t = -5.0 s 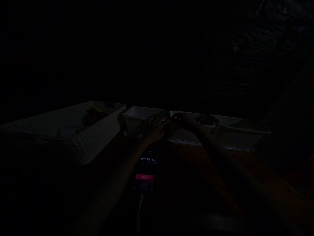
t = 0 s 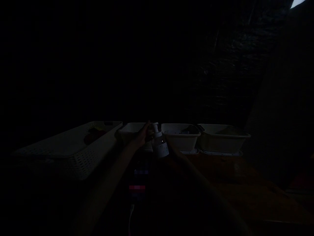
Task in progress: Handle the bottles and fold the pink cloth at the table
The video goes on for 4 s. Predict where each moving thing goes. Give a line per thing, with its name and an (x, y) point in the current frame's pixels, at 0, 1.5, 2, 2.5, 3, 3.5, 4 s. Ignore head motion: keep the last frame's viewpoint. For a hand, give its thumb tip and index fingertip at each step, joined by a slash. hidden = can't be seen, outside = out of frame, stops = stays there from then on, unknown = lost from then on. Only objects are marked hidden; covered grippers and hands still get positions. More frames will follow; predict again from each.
clear pump bottle with white label: (159, 143) (170, 137) (161, 136) (161, 139) (159, 135) (167, 136) (169, 135)
left hand: (150, 121)/(157, 126) (165, 140)/(165, 131) (160, 140)/(161, 136) (161, 145)/(161, 139) (164, 141)/(159, 128) (166, 146)/(163, 128) (163, 143)/(160, 129)

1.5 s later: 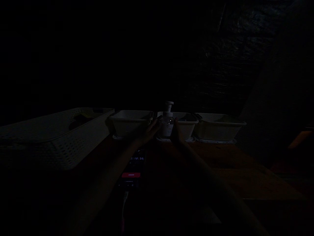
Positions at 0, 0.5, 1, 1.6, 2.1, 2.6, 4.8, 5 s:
clear pump bottle with white label: (167, 123) (158, 122) (157, 125) (156, 121) (164, 122) (167, 121) (163, 131) (162, 132)
left hand: (162, 126)/(162, 118) (157, 126)/(157, 123) (157, 131)/(157, 126) (161, 127)/(156, 114) (163, 132)/(160, 114) (160, 129)/(157, 114) (162, 146)/(165, 126) (163, 144)/(165, 128)

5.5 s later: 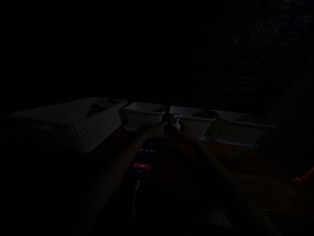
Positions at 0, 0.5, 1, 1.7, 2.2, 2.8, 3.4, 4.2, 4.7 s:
clear pump bottle with white label: (171, 128) (172, 129) (174, 129) (174, 133) (171, 131) (172, 131) (182, 130) stops
left hand: (174, 141)/(175, 125) (173, 144)/(173, 126) (174, 143)/(174, 134) (175, 139)/(173, 128) (170, 140)/(171, 131) (169, 145)/(173, 133) (175, 145)/(176, 127) (175, 147)/(177, 129) (178, 145)/(179, 130)
right hand: (171, 126)/(173, 123) (169, 128)/(172, 124) (174, 122)/(174, 115) (176, 120)/(178, 115) unknown

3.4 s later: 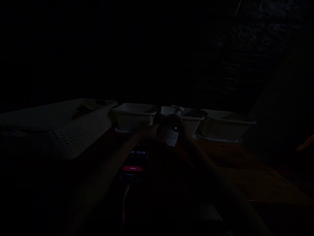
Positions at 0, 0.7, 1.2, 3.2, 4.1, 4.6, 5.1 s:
clear pump bottle with white label: (172, 130) (172, 131) (170, 132) (172, 118) (175, 122) (176, 125) (169, 134)
left hand: (166, 145)/(167, 127) (166, 148)/(168, 129) (168, 145)/(170, 130) (163, 119)/(162, 111) (167, 129)/(166, 117) (165, 136)/(166, 123) (163, 119)/(165, 120)

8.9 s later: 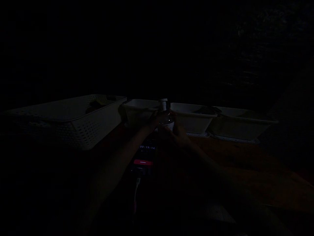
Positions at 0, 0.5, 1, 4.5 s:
clear pump bottle with white label: (166, 121) (165, 120) (165, 116) (172, 108)
left hand: (169, 109)/(167, 112) (167, 109)/(167, 111) (161, 98)/(168, 104) (159, 101)/(167, 102)
right hand: (165, 128)/(171, 111) (172, 122)/(170, 112) (176, 117)/(171, 115) (174, 117)/(184, 105)

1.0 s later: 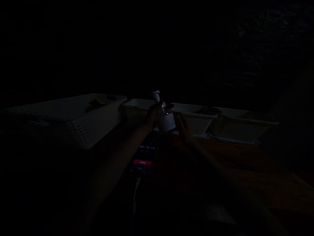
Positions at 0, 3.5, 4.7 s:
clear pump bottle with white label: (165, 116) (172, 108) (172, 116)
left hand: (162, 98)/(168, 104) (159, 101)/(168, 102) (174, 113)/(176, 107)
right hand: (176, 117)/(171, 115) (174, 118)/(184, 106) (165, 126)/(176, 112)

